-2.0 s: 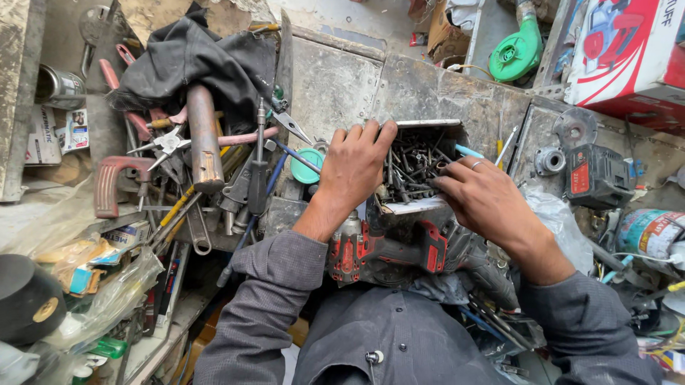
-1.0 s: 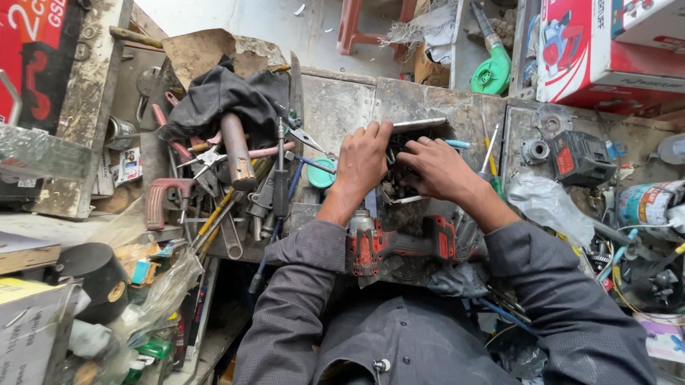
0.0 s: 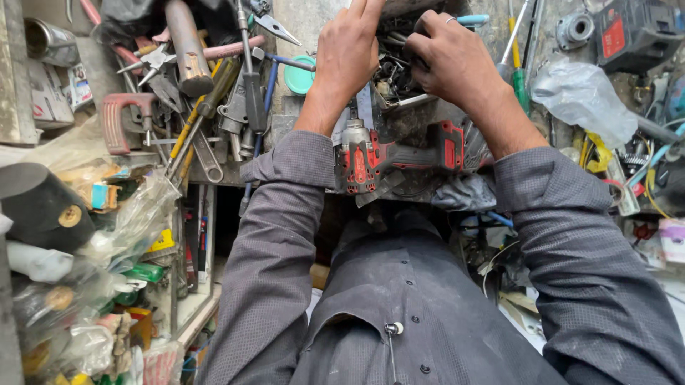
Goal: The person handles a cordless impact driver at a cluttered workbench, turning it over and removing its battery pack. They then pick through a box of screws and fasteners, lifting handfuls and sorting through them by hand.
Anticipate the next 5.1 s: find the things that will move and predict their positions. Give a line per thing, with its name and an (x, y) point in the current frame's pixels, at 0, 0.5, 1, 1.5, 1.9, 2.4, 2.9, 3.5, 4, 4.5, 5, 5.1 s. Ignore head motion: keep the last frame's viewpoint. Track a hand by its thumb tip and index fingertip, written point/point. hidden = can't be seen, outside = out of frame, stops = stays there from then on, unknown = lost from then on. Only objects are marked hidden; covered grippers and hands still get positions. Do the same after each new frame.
left hand: (374, 27)/outside (377, 19)/outside (367, 33)/(376, 5) (370, 37)/(379, 7) (370, 40)/(378, 10) (371, 43)/(378, 16) stops
right hand: (408, 62)/(409, 46) (425, 44)/(424, 28) (427, 67)/(425, 55) (435, 60)/(431, 54) (419, 77)/(409, 70) (425, 66)/(417, 54) (428, 77)/(424, 71) (423, 89)/(424, 75) (432, 75)/(440, 62) (403, 89)/(405, 80) (444, 72)/(442, 69) (448, 73)/(444, 69)

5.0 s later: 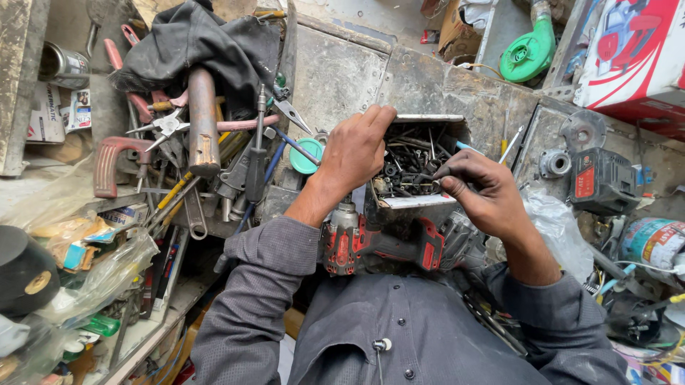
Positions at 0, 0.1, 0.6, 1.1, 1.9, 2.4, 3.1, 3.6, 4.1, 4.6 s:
left hand: (378, 137)/(391, 114) (377, 137)/(390, 114) (377, 138)/(390, 114) (378, 137)/(390, 113) (379, 137)/(390, 113) (379, 136)/(390, 113) (378, 127)/(388, 109) stops
right hand: (439, 181)/(437, 178) (443, 183)/(440, 178) (423, 185)/(423, 175) (413, 178)/(408, 171) (396, 185)/(400, 170) (398, 183)/(398, 161) (394, 187)/(387, 165) (392, 176)/(391, 160) (419, 170)/(423, 155) (390, 157)/(400, 133)

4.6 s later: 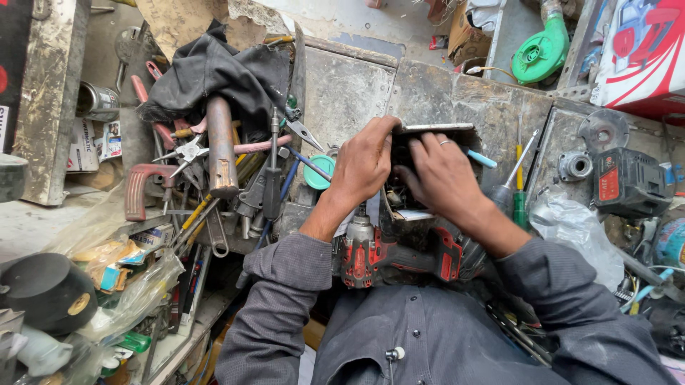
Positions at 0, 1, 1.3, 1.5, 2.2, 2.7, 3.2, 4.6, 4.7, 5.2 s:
right hand: (402, 168)/(411, 144) (447, 210)/(436, 182) (432, 171)/(430, 150) (418, 168)/(422, 151) (400, 174)/(407, 146) (400, 179)/(405, 144) (422, 201)/(417, 178) (430, 217)/(413, 192) (451, 193)/(441, 172) (416, 177)/(420, 154)

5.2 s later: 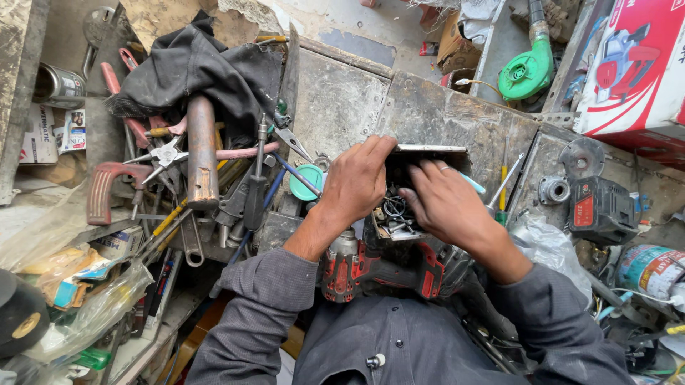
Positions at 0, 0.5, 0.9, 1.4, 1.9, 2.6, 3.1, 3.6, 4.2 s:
right hand: (404, 191)/(410, 167) (403, 190)/(405, 174) (395, 177)/(406, 167) (398, 178)/(401, 170) (408, 189)/(411, 178) (412, 202)/(411, 188) (424, 245)/(410, 218) (427, 249)/(417, 224) (441, 228)/(432, 209)

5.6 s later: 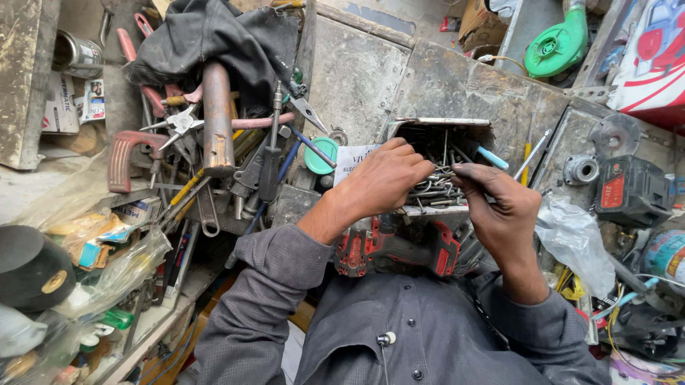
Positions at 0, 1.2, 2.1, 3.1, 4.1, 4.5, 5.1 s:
light blue pen: (492, 158) (492, 158) (492, 158) (492, 158) (493, 162) (462, 170) hidden
left hand: (404, 180)/(418, 175) (407, 197)/(415, 184) (422, 215)/(426, 201) (419, 198)/(421, 186) (398, 135)/(409, 112) (396, 131)/(409, 111) (410, 144)/(403, 136)
right hand: (461, 179)/(460, 167) (494, 188)/(493, 176) (513, 187)/(517, 184) (413, 232)/(413, 229) (492, 172)/(506, 164) (466, 185)/(484, 177) (502, 155)/(505, 145)

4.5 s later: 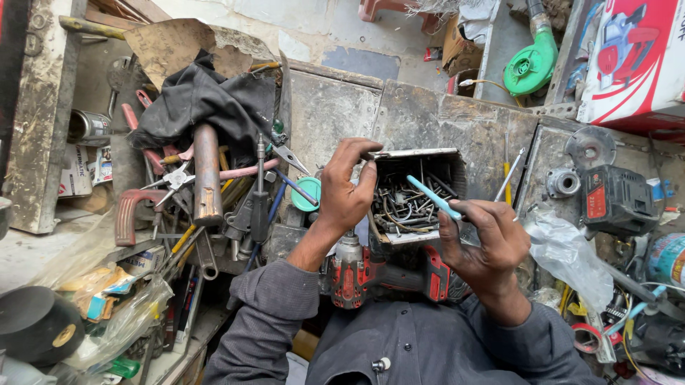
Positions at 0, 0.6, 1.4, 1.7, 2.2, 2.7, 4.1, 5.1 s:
left hand: (372, 166)/(381, 147) (389, 175)/(382, 169) (396, 180)/(383, 143) (392, 193)/(400, 173) (407, 221)/(397, 216) (405, 213)/(406, 194) (400, 198)/(413, 162) (389, 244)/(404, 195)
right hand: (442, 210)/(457, 201) (474, 178)/(477, 168) (433, 184)/(438, 179) (407, 227)/(405, 217) (447, 205)/(448, 180) (424, 178)/(439, 166) (417, 199)/(419, 178) (401, 250)/(385, 217)

